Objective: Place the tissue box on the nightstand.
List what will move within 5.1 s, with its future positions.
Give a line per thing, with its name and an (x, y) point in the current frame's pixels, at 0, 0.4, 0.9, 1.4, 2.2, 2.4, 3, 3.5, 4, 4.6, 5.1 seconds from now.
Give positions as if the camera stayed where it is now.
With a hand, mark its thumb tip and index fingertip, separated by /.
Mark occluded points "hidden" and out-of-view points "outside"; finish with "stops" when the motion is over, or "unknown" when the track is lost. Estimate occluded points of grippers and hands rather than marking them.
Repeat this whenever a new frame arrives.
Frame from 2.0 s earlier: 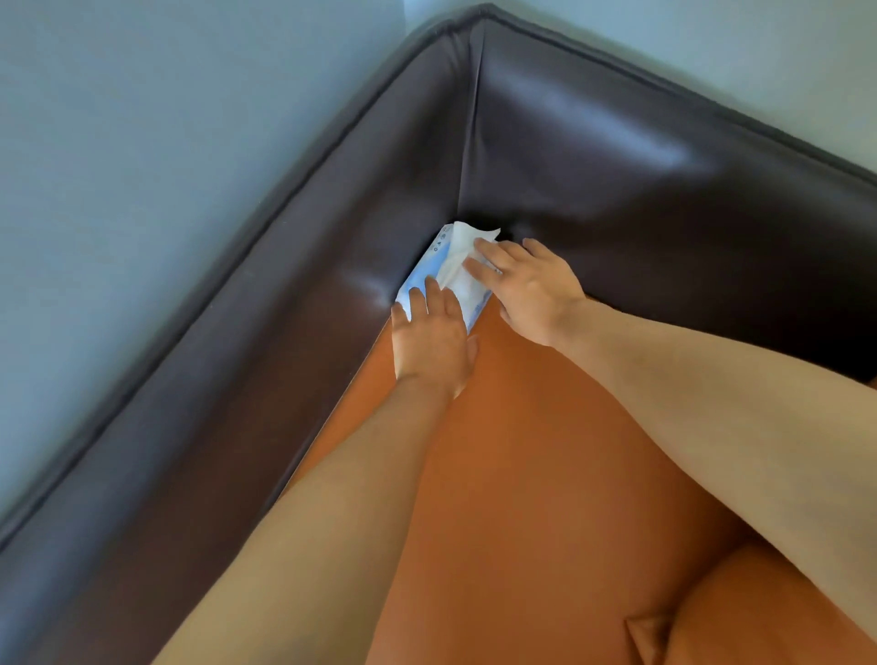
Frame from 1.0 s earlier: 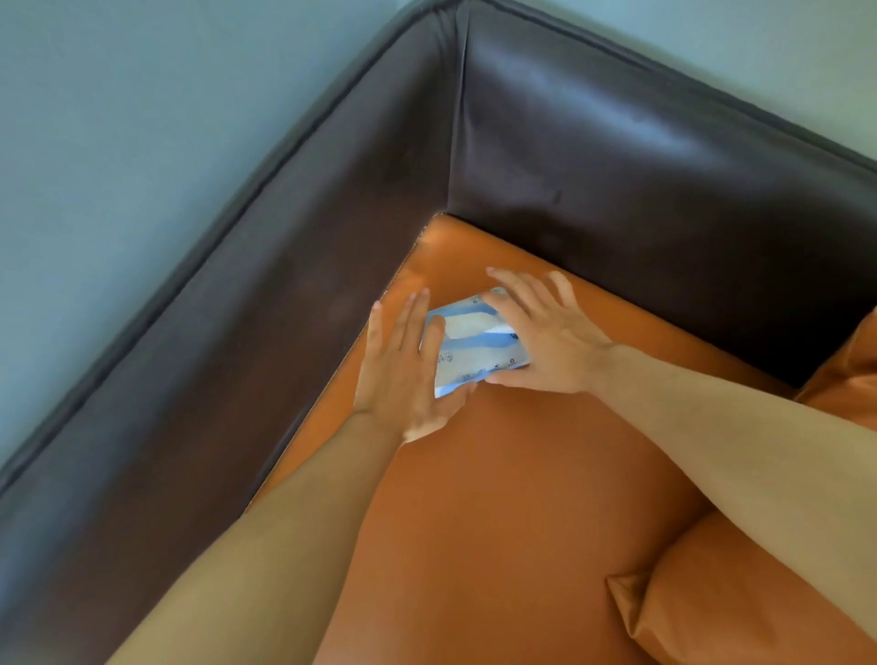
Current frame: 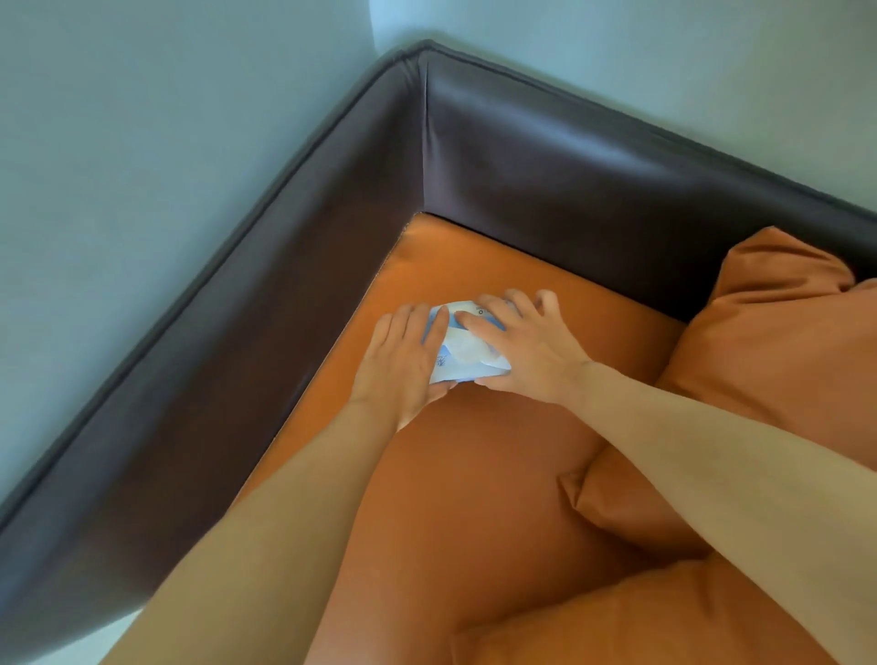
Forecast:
blue and white tissue pack: (463, 343) (507, 400) outside hidden hidden hidden hidden hidden hidden outside outside
left hand: (452, 375)/(436, 306) (487, 457)/(480, 360) outside unknown
right hand: (482, 379)/(470, 317) (528, 457)/(525, 370) outside unknown

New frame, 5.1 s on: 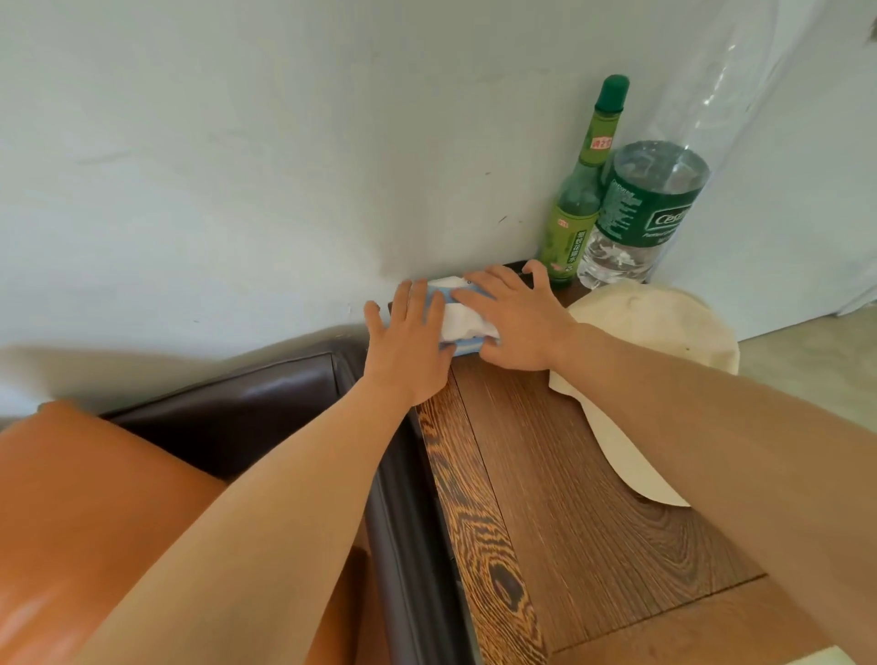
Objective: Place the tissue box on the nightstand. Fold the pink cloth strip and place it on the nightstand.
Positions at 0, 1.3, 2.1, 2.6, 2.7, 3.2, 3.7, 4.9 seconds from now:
left hand: (448, 337)/(433, 286) (417, 341)/(414, 285) outside/(74, 579) outside outside outside unknown
right hand: (479, 336)/(454, 287) (457, 319)/(454, 275) (213, 651)/(183, 537) outside outside outside unknown

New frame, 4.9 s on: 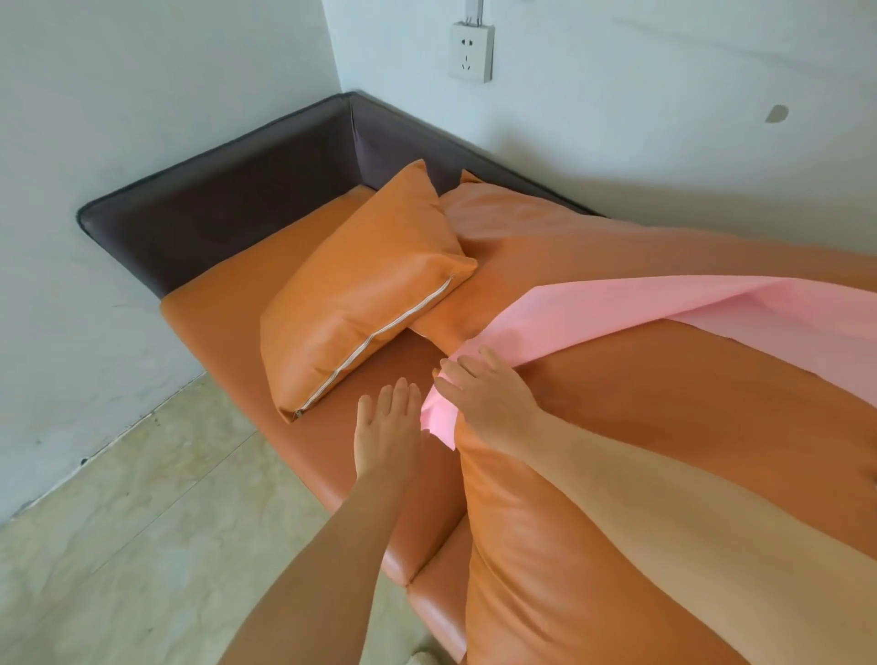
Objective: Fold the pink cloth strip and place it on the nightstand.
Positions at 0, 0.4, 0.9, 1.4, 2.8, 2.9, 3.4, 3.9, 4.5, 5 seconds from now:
pink cloth strip: (740, 304) (777, 306) (798, 302) (846, 324) outside outside outside outside outside outside
left hand: (423, 418)/(409, 373) (432, 438)/(414, 398) (353, 398)/(364, 392) (486, 371)/(465, 381) unknown
right hand: (486, 426)/(456, 395) (474, 419)/(459, 388) (518, 433)/(507, 408) (684, 435)/(650, 403) unknown

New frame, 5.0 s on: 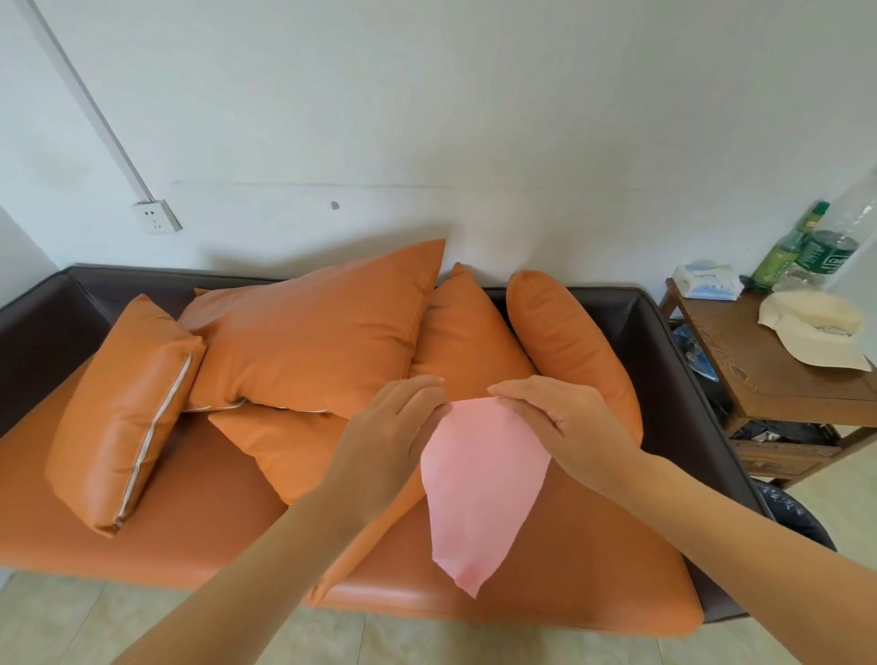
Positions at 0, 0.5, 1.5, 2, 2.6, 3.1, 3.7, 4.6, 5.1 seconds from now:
pink cloth strip: (480, 483) (500, 479) (539, 478) (538, 472) (537, 462) (512, 474) (518, 467) (520, 465) (528, 469)
left hand: (442, 404)/(443, 398) (455, 395)/(482, 381) (502, 375)/(506, 373) (465, 388)/(520, 366) (506, 374)/(508, 370) (473, 381)/(489, 368) (486, 378)/(496, 374) (475, 401)/(506, 369) (501, 388)/(500, 379)
right hand: (510, 397)/(489, 381) (540, 390)/(508, 374) (564, 367)/(549, 368) (573, 370)/(545, 362) (559, 368)/(539, 357) (540, 381)/(529, 376) (541, 366)/(537, 395) (552, 366)/(528, 359) (559, 379)/(526, 365)

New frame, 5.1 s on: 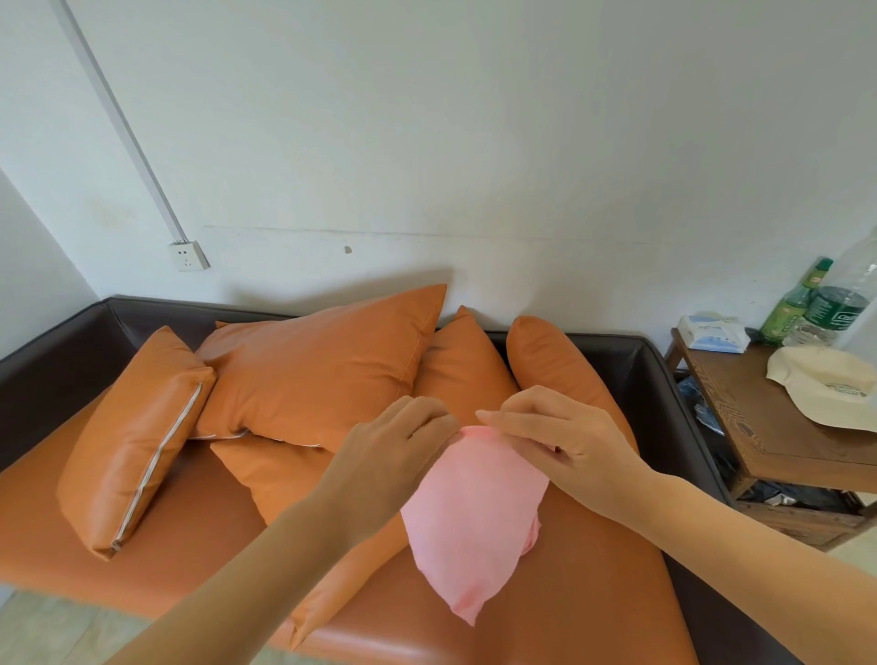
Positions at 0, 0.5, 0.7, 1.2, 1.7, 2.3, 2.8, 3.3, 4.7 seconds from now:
pink cloth strip: (473, 514) (471, 522) (466, 521) (482, 504) (481, 508) (477, 511) (479, 526) (481, 514) (492, 503)
left hand: (453, 432)/(456, 424) (454, 442)/(457, 434) (447, 439)/(452, 434) (449, 434)/(461, 424) (447, 449)/(466, 430) (452, 437)/(464, 423) (461, 455)/(457, 445) (453, 447)/(457, 437) (465, 437)/(469, 431)
right hand: (506, 426)/(479, 411) (502, 439)/(478, 420) (505, 437)/(487, 433) (512, 420)/(491, 414) (520, 438)/(492, 422) (509, 433)/(487, 407) (512, 451)/(495, 445) (501, 449)/(477, 421) (493, 449)/(477, 423)

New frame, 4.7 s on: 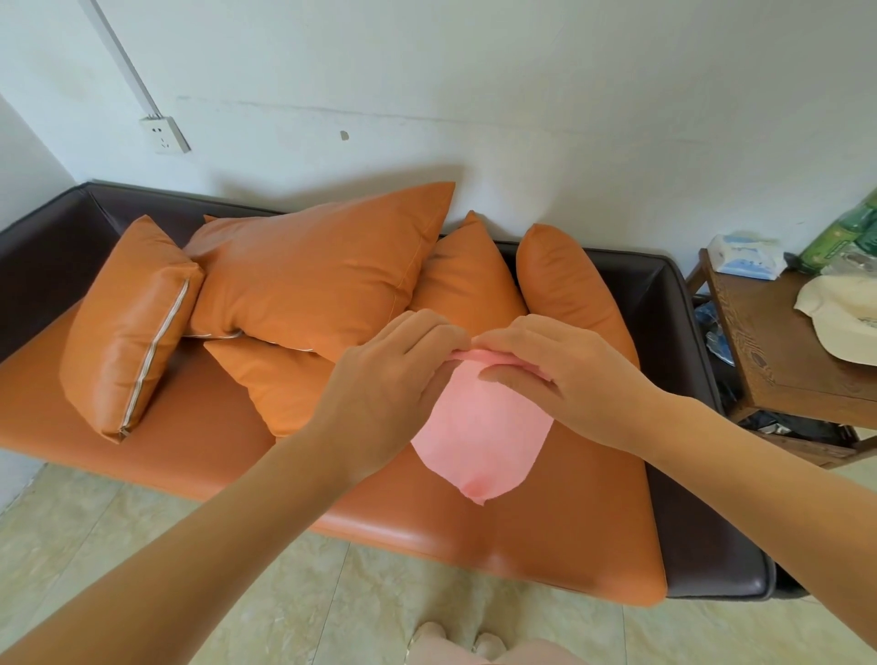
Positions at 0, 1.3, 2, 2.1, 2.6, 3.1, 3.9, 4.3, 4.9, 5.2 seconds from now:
pink cloth strip: (482, 422) (478, 457) (494, 466) (492, 469) (485, 468) (488, 455) (476, 441) (482, 439) (496, 445) (500, 447)
left hand: (458, 349)/(463, 343) (445, 392)/(442, 381) (468, 419)/(453, 396) (472, 425)/(446, 405) (453, 427)/(442, 404) (457, 406)/(451, 384) (445, 404)/(415, 382) (442, 383)/(442, 376) (450, 385)/(441, 377) (451, 398)/(440, 398)
right hand: (489, 364)/(473, 334) (484, 388)/(470, 365) (493, 389)/(487, 378) (493, 393)/(488, 384) (482, 409)/(479, 396) (491, 405)/(481, 377) (486, 389)/(471, 368) (493, 378)/(478, 355) (499, 378)/(493, 369) (501, 404)/(494, 380)

